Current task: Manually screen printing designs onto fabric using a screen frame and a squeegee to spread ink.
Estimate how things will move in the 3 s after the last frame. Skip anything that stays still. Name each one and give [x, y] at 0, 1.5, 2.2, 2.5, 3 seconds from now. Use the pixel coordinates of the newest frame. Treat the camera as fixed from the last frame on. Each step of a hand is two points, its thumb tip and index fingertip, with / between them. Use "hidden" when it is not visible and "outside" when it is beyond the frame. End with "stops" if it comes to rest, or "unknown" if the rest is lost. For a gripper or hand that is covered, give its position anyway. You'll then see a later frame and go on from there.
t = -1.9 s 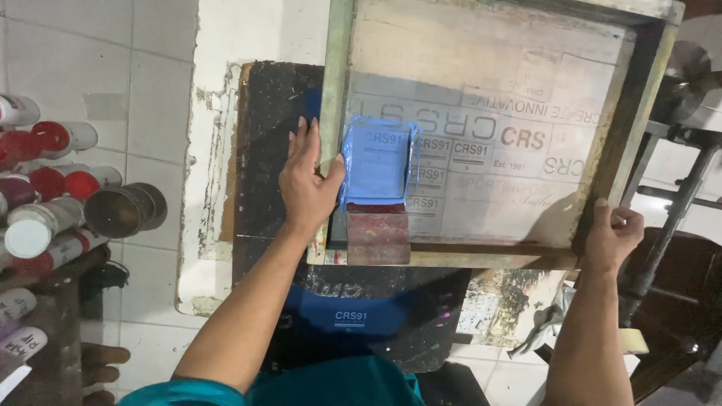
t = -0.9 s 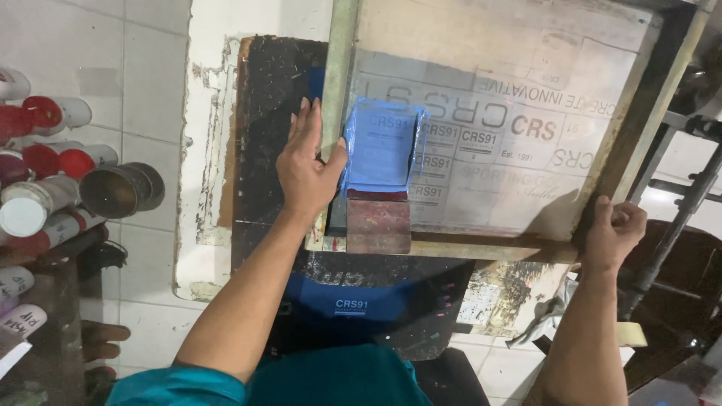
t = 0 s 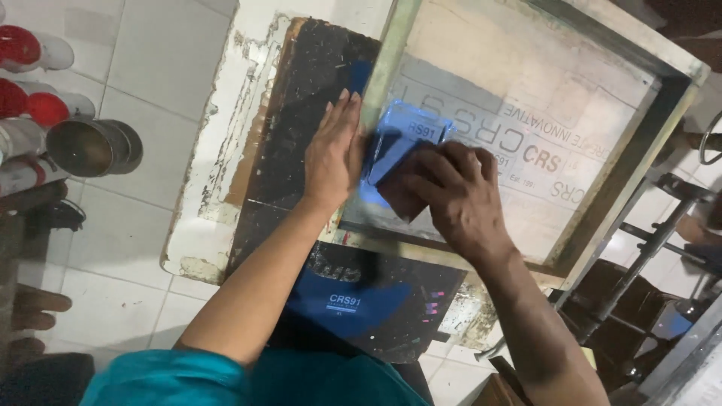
small reddish-brown squeegee: [408, 183] [407, 173] [398, 205] [432, 138] [399, 195]
left hand: [362, 132]/[360, 99] [366, 128]/[362, 99] [378, 139]/[360, 98] stops
right hand: [426, 185]/[410, 180] [408, 183]/[410, 181] [405, 211]/[404, 207] [434, 146]/[434, 143] [406, 208]/[400, 194]

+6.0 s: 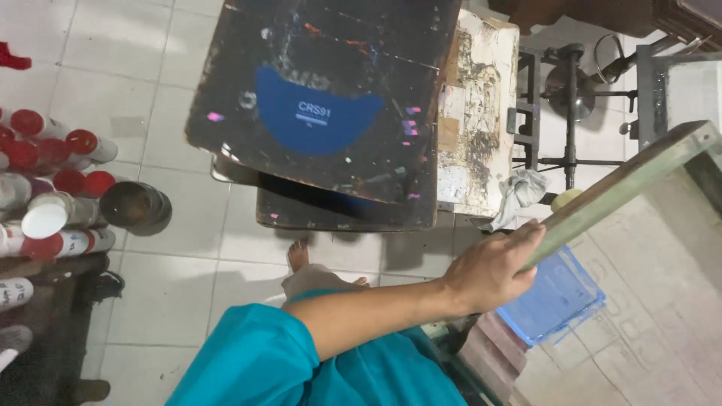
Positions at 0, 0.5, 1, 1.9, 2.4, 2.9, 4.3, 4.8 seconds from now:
wooden screen printing frame: [632, 333] [556, 234] [428, 146] [419, 151] [420, 151] [414, 140] [408, 135] [410, 134]
small reddish-brown squeegee: [492, 352] [492, 352] [492, 352] [492, 352] [492, 352] [346, 205] [345, 155] [347, 168]
left hand: [528, 271]/[544, 228] [425, 205]/[422, 173] [325, 175]/[308, 153] [324, 181]/[306, 157] [324, 182]/[307, 158] [324, 179]/[316, 150] [320, 170]/[316, 149] [320, 171]/[315, 149]

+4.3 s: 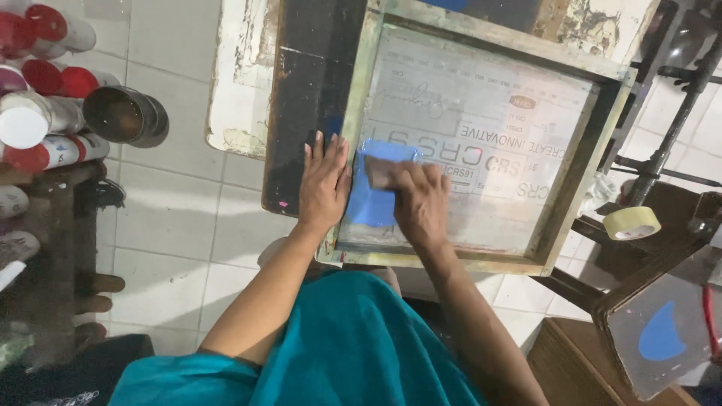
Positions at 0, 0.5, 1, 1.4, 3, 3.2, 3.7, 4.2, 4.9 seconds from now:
wooden screen printing frame: [476, 144] [479, 142] [480, 142] [481, 142] [626, 145] [589, 42] outside outside outside
small reddish-brown squeegee: [388, 174] [385, 181] [386, 182] [421, 49] [421, 49] [421, 49] [421, 49] [421, 49] [420, 41]
left hand: [351, 167]/[349, 139] [351, 168]/[348, 138] [351, 168]/[348, 139] [359, 175]/[349, 140] [492, 111]/[494, 62] [436, 37]/outside outside outside outside
right hand: [398, 181]/[391, 172] [395, 192]/[389, 183] [399, 193]/[390, 188] [472, 237]/[503, 219] [676, 276]/[661, 308] [665, 186]/[652, 217] [641, 59]/[649, 85] [634, 58]/[641, 84] [407, 74]/[417, 31]

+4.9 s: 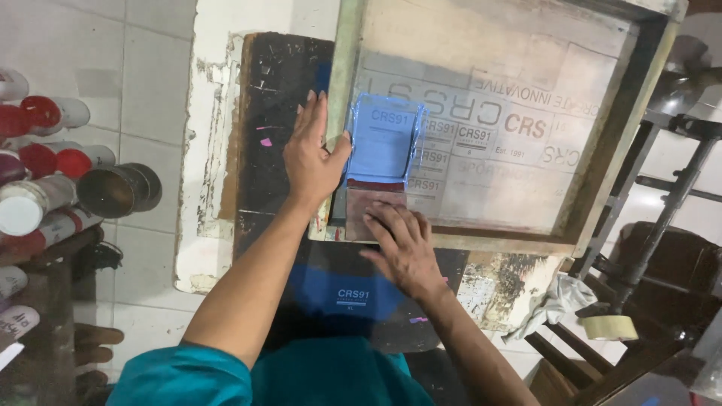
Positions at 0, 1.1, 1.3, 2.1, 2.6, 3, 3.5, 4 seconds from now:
wooden screen printing frame: [491, 113] [479, 103] [481, 103] [485, 104] [490, 108] [491, 108] [491, 109] [501, 114]
small reddish-brown squeegee: [375, 213] [384, 158] [393, 118] [375, 192] [378, 190] [388, 108] [370, 212] [458, 304]
right hand: [361, 250]/[367, 218] [391, 171]/[387, 158] [411, 131]/[405, 122] [388, 201]/[375, 187] [395, 199]/[381, 186] [403, 117]/[400, 114] [369, 245]/[372, 208] [613, 193]/[618, 204]

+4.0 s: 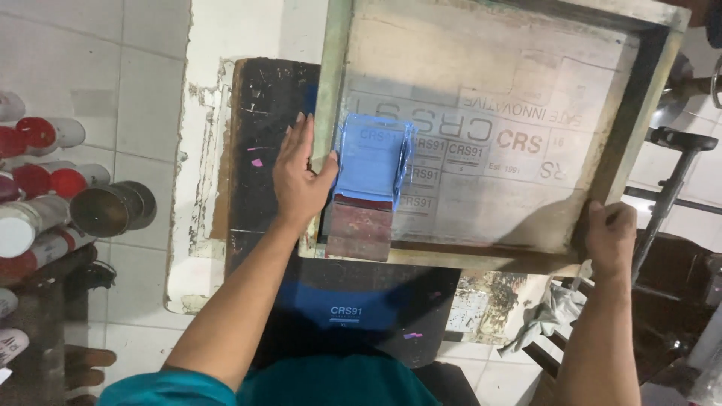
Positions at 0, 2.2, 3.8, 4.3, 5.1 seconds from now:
wooden screen printing frame: [485, 130] outside outside outside [529, 345]
left hand: [333, 153]/[308, 117] outside outside outside [381, 350]/[367, 312]

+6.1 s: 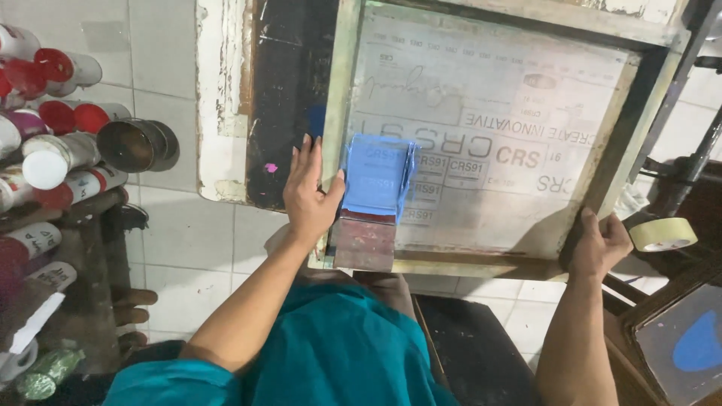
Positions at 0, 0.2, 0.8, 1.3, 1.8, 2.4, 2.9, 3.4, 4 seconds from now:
wooden screen printing frame: [485, 135] [485, 133] [484, 131] [485, 126] [482, 132] [470, 134] [471, 133] [472, 127] [472, 124]
small reddish-brown squeegee: [365, 242] [365, 242] [365, 242] [365, 242] [367, 239] [364, 231] [369, 161] [367, 192] [365, 215]
right hand: [590, 212]/[601, 239] [589, 209]/[603, 238] [588, 206]/[603, 235] [587, 204]/[598, 230] [377, 264]/[391, 226] [379, 224]/[381, 224] [390, 166]/[387, 158] [387, 191]/[378, 180] [388, 215]/[379, 205]

